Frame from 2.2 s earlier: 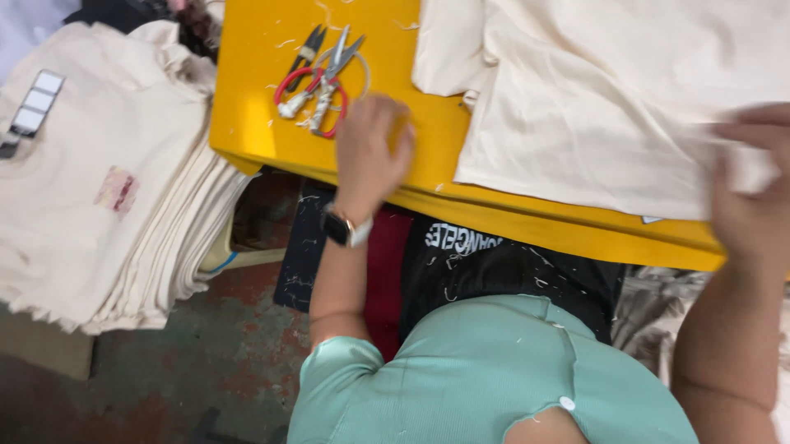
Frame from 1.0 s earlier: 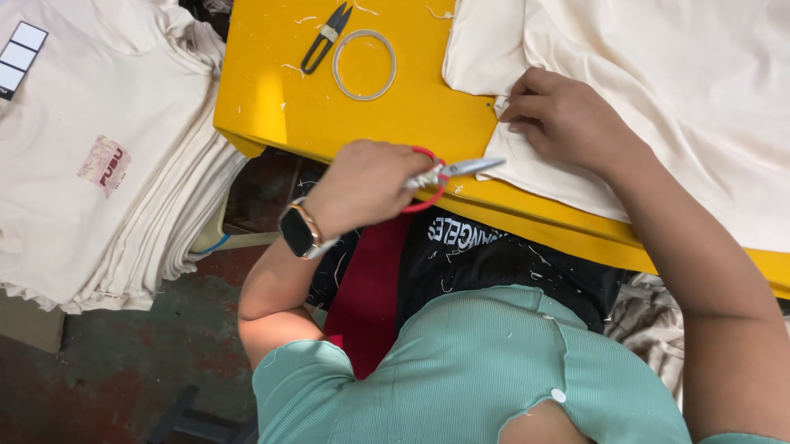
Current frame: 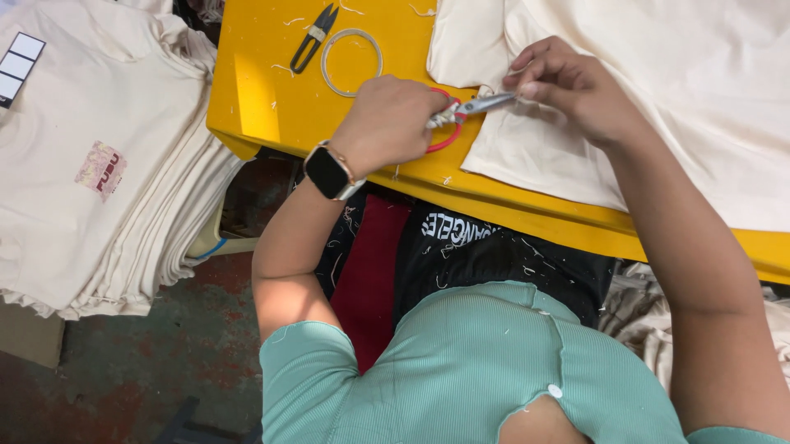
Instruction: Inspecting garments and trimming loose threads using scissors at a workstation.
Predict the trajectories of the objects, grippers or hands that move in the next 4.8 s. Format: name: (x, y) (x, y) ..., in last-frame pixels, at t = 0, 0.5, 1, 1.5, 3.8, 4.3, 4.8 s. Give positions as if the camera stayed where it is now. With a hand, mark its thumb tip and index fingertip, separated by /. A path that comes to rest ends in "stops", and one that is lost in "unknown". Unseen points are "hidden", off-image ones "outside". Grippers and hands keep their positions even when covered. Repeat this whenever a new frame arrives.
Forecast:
red-handled scissors: (456, 112) (386, 46) stops
cream T-shirt: (642, 92) (630, 100) (670, 101) (628, 105) (633, 84) (647, 73) (747, 59)
left hand: (426, 121)/(431, 120) (480, 153)/(467, 118) (392, 96)/(369, 72) (386, 92)/(371, 71) unknown
right hand: (522, 95)/(518, 95) (537, 175)/(541, 168) outside outside outside outside outside

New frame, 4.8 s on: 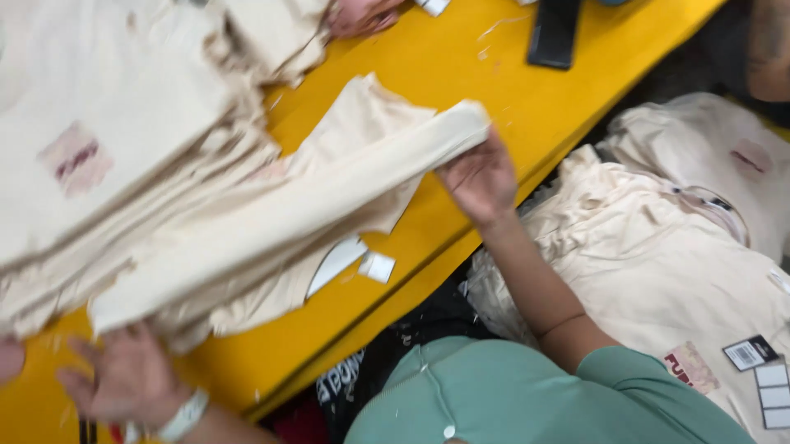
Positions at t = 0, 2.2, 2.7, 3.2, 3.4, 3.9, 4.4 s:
red-handled scissors: (62, 439) (62, 439) (62, 439) (62, 439) (62, 439) (62, 439) (87, 426)
cream T-shirt: (284, 216) (214, 288) (269, 253) (255, 274) (258, 265) (274, 278) (271, 236)
left hand: (59, 395)/(75, 370) (123, 416)/(123, 374) (143, 384)/(95, 389) (94, 402)/(49, 405) (97, 402)/(65, 396) (36, 401)/(22, 394) (130, 402)/(113, 423)

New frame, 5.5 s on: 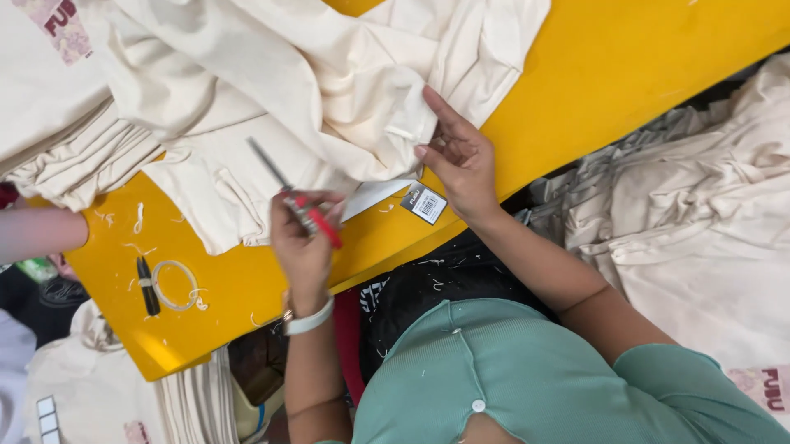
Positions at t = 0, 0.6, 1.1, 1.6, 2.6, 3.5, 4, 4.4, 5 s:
red-handled scissors: (294, 200) (348, 137) (360, 141) (370, 142) (396, 192) (367, 232) (292, 252) (282, 262) (278, 261)
cream T-shirt: (333, 105) (333, 97) (339, 95) (349, 85) (351, 110) (342, 143) (303, 175) (296, 180) (296, 165)
left hand: (342, 206)/(310, 197) (405, 133)/(371, 134) (406, 144)/(378, 146) (413, 139)/(391, 141) (391, 230)/(382, 198) (364, 272)/(359, 241) (326, 258)/(300, 248) (311, 260)/(281, 260) (317, 273)/(293, 259)
right hand: (411, 149)/(430, 91) (419, 151)/(438, 95) (420, 149)/(441, 95) (425, 149)/(445, 95) (432, 149)/(452, 93) (390, 196)/(398, 143) (363, 227)/(364, 169) (354, 228)/(353, 178) (320, 211)/(289, 166)

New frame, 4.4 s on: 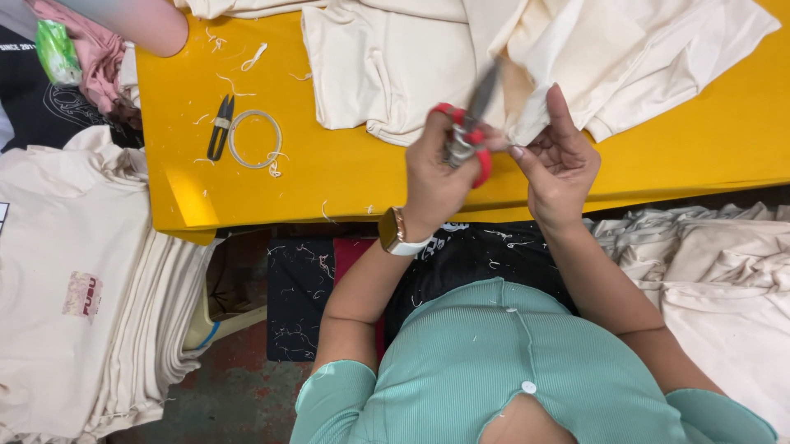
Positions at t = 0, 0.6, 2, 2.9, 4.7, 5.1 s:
red-handled scissors: (468, 131) (413, 147) (430, 178) (458, 177) (431, 135) (429, 148)
cream T-shirt: (525, 62) (516, 53) (502, 64) (499, 65) (502, 56) (487, 40)
left hand: (498, 141)/(475, 126) (446, 176)/(425, 153) (435, 207)/(424, 181) (446, 215)/(449, 179) (456, 165)/(439, 144) (445, 180)/(434, 143)
right hand: (509, 148)/(558, 92) (505, 111)/(502, 53) (491, 140)/(515, 96) (491, 144)/(521, 98) unknown

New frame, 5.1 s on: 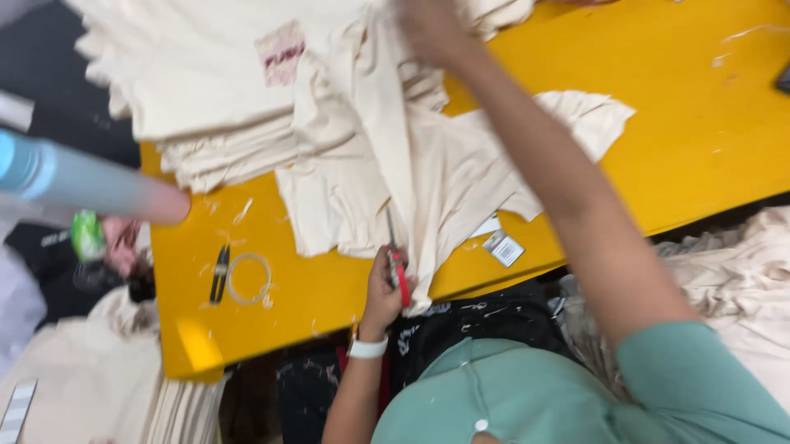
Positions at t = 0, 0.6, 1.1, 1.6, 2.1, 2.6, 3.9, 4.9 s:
red-handled scissors: (395, 257) (380, 274) (374, 317) (379, 317) (396, 309) (426, 290) (453, 300) (453, 296)
cream T-shirt: (420, 166) (442, 176) (466, 197) (466, 200) (464, 203) (463, 198) (476, 203) (468, 204)
left hand: (415, 281)/(399, 251) (400, 284)/(389, 268) (395, 345)/(386, 329) (391, 341)/(381, 323) (413, 335)/(390, 314) (460, 302)/(432, 293) (446, 330)/(442, 304) (450, 331)/(450, 299)
right hand: (415, 39)/(405, 11) (532, 51)/(525, 35) (581, 99)/(568, 59) (509, 161)/(514, 125) (465, 272)/(456, 240) (456, 275)/(454, 242) (481, 271)/(497, 224) (485, 266)/(501, 223)

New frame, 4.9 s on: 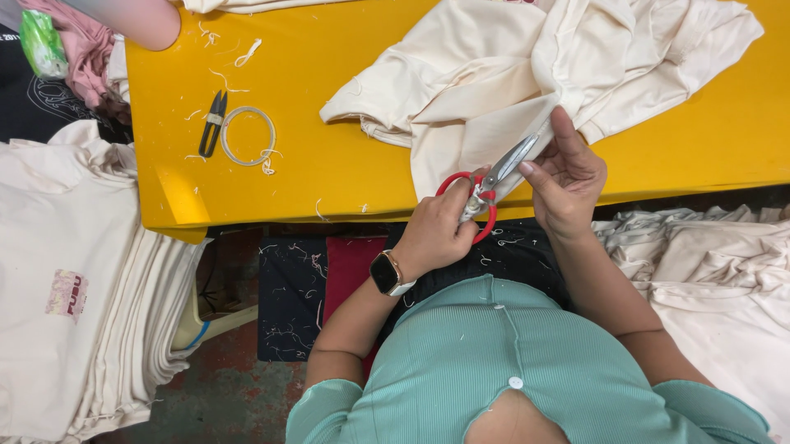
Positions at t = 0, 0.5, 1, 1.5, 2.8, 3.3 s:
red-handled scissors: (486, 186) (495, 181) (503, 179) (499, 180) (491, 158) (460, 173)
left hand: (472, 223)/(481, 189) (479, 218)/(489, 183) (486, 216)/(494, 182) (481, 217)/(491, 187) (488, 204)/(498, 171) (481, 200)/(465, 175)
right hand: (523, 166)/(564, 116) (524, 165)/(563, 117) (537, 157)/(573, 115) (554, 147)/(581, 115) (523, 162)/(565, 110) (521, 154)/(536, 97)

